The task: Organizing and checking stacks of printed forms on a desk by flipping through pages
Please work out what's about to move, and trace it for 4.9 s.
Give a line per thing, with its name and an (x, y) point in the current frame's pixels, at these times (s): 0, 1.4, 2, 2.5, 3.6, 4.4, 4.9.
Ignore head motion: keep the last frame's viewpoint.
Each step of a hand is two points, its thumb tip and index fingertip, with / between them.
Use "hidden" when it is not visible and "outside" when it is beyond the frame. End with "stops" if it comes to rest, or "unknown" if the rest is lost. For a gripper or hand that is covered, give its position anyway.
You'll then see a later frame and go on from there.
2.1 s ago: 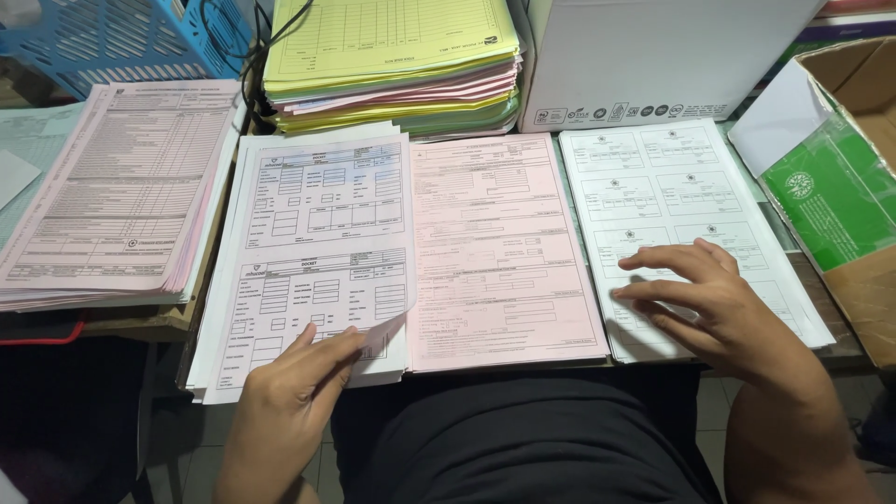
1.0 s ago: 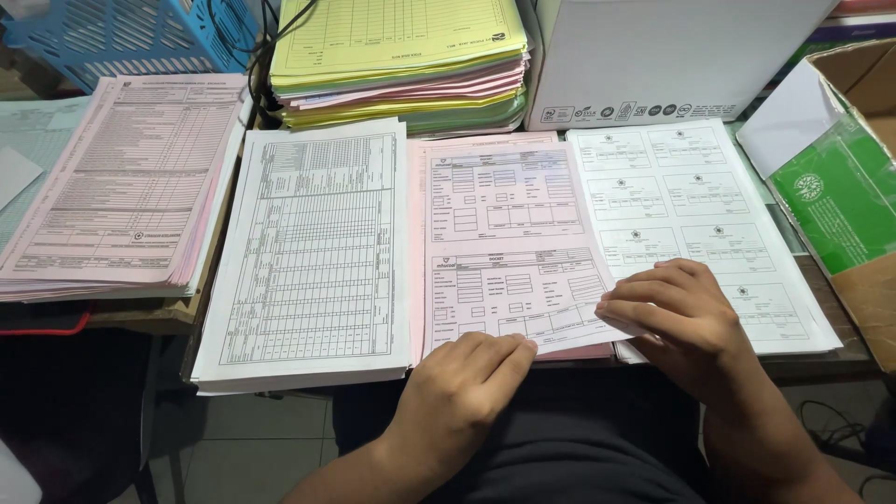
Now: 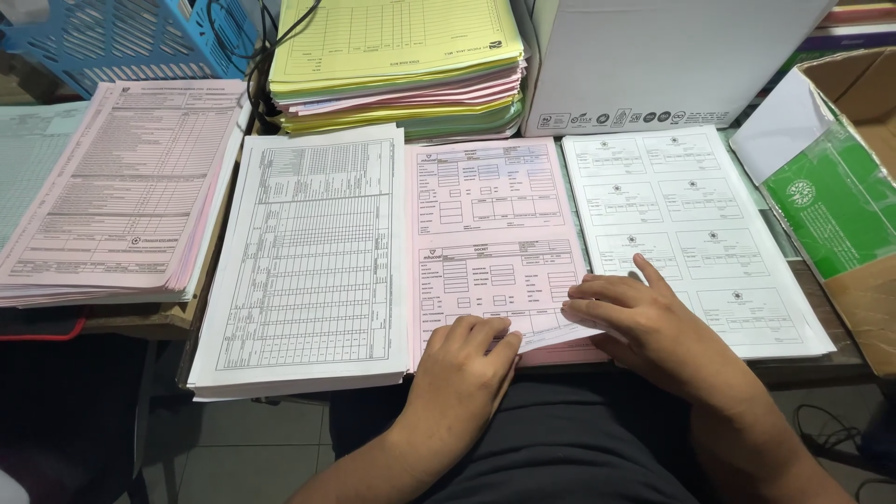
white form with dense grid: (307, 256) (306, 253) (311, 250) (466, 283) (687, 247) (674, 242) (684, 237)
left hand: (515, 352)/(514, 337) (307, 376)/(322, 335) (289, 349)/(297, 331) (519, 385)/(520, 389) (391, 359)/(383, 322) (389, 356)/(382, 320) (382, 359)/(378, 328)
right hand: (597, 337)/(568, 311) (643, 334)/(625, 305) (638, 335)/(618, 307) (598, 381)/(571, 344) (842, 314)/(828, 296) (817, 317)/(794, 292) (876, 292)/(857, 223)

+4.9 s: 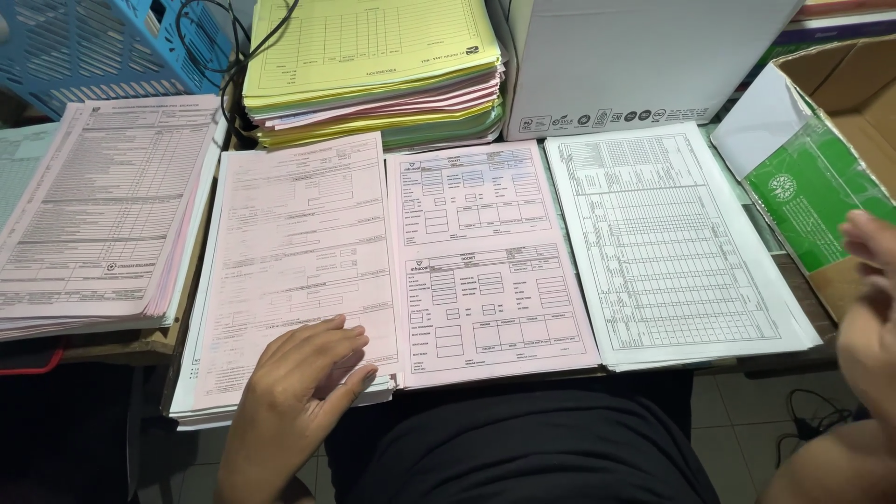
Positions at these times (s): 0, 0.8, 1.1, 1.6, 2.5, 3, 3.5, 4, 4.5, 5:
pink form with faint print: (297, 263) (297, 263) (297, 263) (306, 258) (371, 280) (473, 273) (479, 256) stops
left hand: (370, 374)/(365, 342) (334, 396)/(335, 358) (334, 391)/(335, 357) (338, 390)/(338, 360) (432, 391)/(440, 375) (490, 376)/(500, 366) (457, 356)/(443, 343) (395, 367)/(372, 325) (300, 405)/(314, 371) (301, 401)/(300, 375)
right hand: (847, 281)/(824, 216) (598, 297)/(588, 268) (599, 301)/(577, 275) (598, 299)/(579, 279) (561, 336)/(553, 295) (557, 361)/(545, 357) (552, 343)/(547, 343) (565, 388)/(555, 340) (622, 324)/(608, 302) (624, 325)/(609, 305)

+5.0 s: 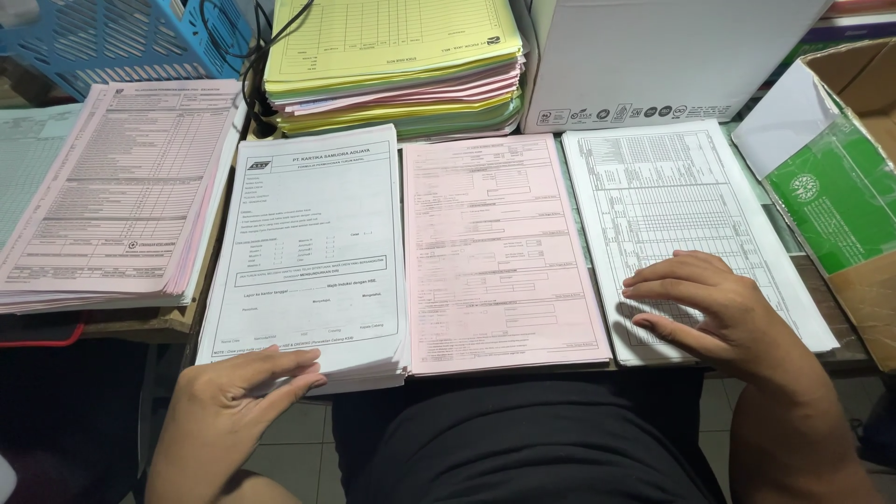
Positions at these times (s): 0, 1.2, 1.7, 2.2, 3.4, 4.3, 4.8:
white letterhead form: (307, 249) (493, 267) (683, 207) (673, 228) (684, 238) stops
pink form with boxed fields: hidden (305, 254) (305, 254) (312, 247) (363, 233) (497, 251) (497, 251)
left hand: (315, 383)/(314, 357) (533, 363)/(538, 364) (378, 348)/(374, 327) (325, 392)/(339, 352) (428, 355)/(432, 358) (527, 368)/(528, 354) (511, 398)/(522, 380)
right hand: (641, 322)/(626, 301) (610, 346)/(600, 343) (804, 295)/(794, 275) (792, 308)/(762, 277) (699, 328)/(692, 270) (559, 367)/(556, 343) (560, 377)/(551, 345)

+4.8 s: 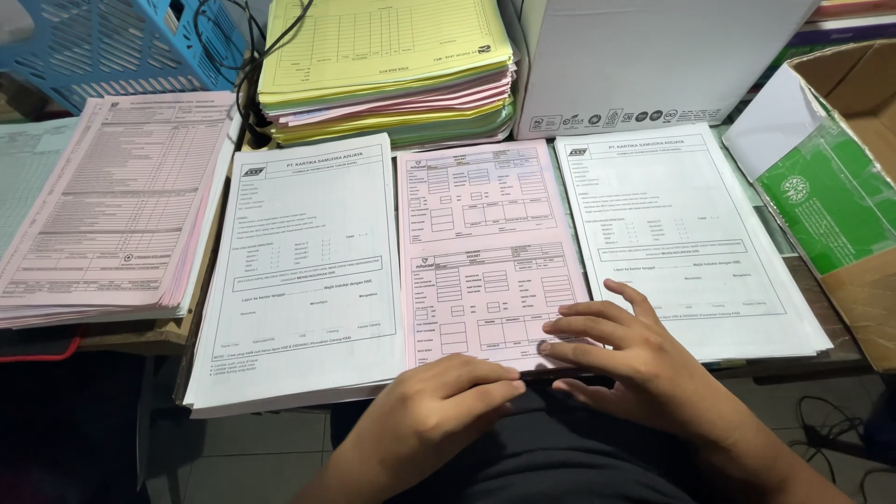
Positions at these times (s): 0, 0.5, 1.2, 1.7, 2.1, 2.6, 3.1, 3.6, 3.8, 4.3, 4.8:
white letterhead form: (302, 266) (302, 266) (302, 266) (304, 260) (305, 265) (305, 261) (346, 267) (528, 264) (622, 236) (665, 241) (673, 239)
left hand: (503, 402)/(514, 384) (348, 402)/(344, 340) (333, 398)/(339, 358) (313, 380)/(319, 345) (321, 376)/(321, 350) (295, 352)/(296, 330) (407, 375)/(412, 355) (504, 375)/(510, 366) (432, 348)/(436, 337) (351, 343)/(339, 317) (379, 357)/(366, 314)
right hand: (554, 380)/(544, 349) (593, 332)/(595, 322) (592, 330)/(596, 321) (599, 338)/(596, 325) (628, 312)/(623, 296) (625, 318)/(620, 298) (618, 318)/(612, 278) (631, 370)/(623, 362) (733, 315)/(732, 317) (797, 313)/(789, 311) (869, 298)/(815, 258)

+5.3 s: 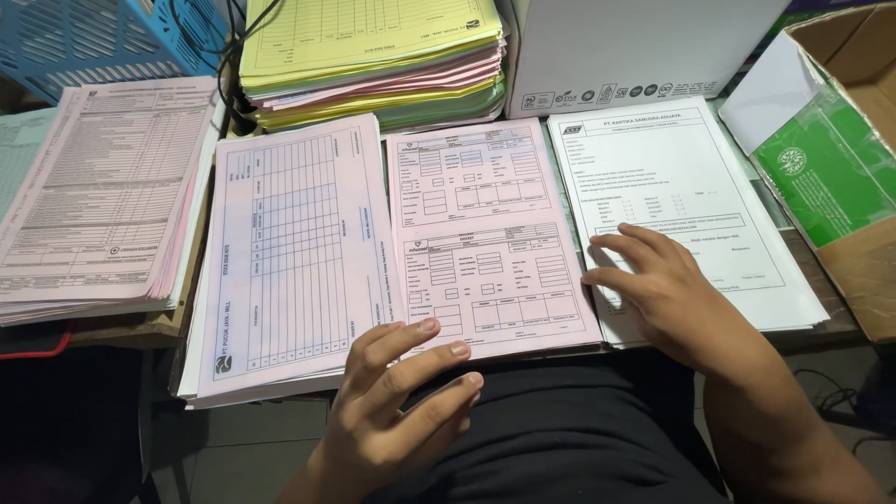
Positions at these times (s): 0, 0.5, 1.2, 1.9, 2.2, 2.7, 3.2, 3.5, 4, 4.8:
pink form with blue-tinted table: (295, 249) (295, 249) (295, 249) (292, 254) (291, 269) (437, 251) (531, 269) (508, 261) (508, 256) (486, 250)
left hand: (470, 403)/(476, 383) (440, 374)/(447, 376) (337, 387)/(327, 341) (309, 387)/(321, 360) (287, 385)/(295, 369) (491, 368)/(499, 366) (497, 340)/(494, 318) (492, 331)/(490, 334) (545, 342)/(551, 359) (546, 349)/(556, 349)
right hand: (627, 291)/(589, 282) (625, 289)/(590, 281) (616, 314)/(607, 280) (629, 304)/(615, 275) (639, 295)/(619, 273) (643, 286)/(621, 275) (640, 286)/(623, 277) (638, 288)/(623, 277) (635, 289)/(622, 276) (597, 331)/(582, 327)

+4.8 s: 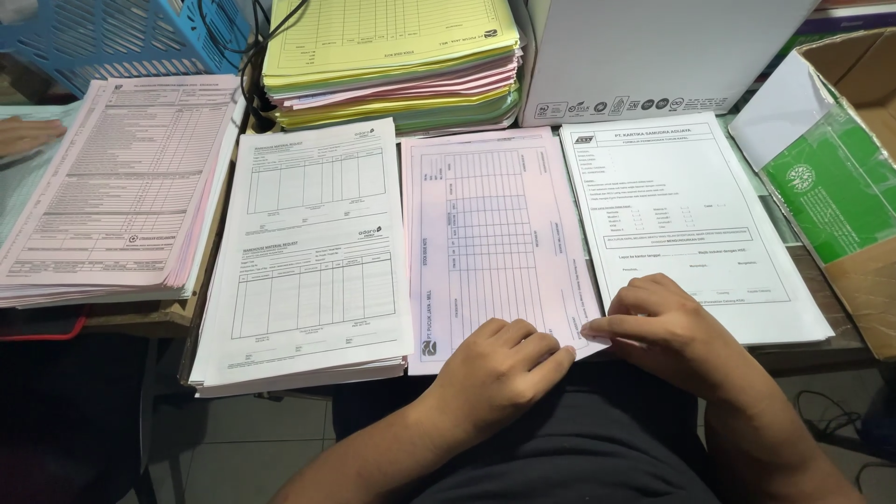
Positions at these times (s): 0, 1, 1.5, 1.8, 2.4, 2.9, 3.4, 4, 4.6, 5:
left hand: (552, 348)/(562, 349) (531, 347)/(548, 342) (531, 345)/(547, 340) (526, 345)/(543, 338) (539, 353)/(534, 324) (483, 394)/(478, 350) (352, 379)/(366, 350) (341, 351)/(331, 357) (339, 381)/(351, 343) (337, 369)/(341, 331)
right hand: (603, 334)/(588, 329) (600, 320)/(585, 317) (600, 319)/(584, 315) (596, 330)/(580, 314) (652, 326)/(649, 281) (666, 297)/(660, 263) (671, 291)/(656, 268) (672, 301)/(657, 272) (665, 296)/(654, 269) (654, 291)/(649, 275)

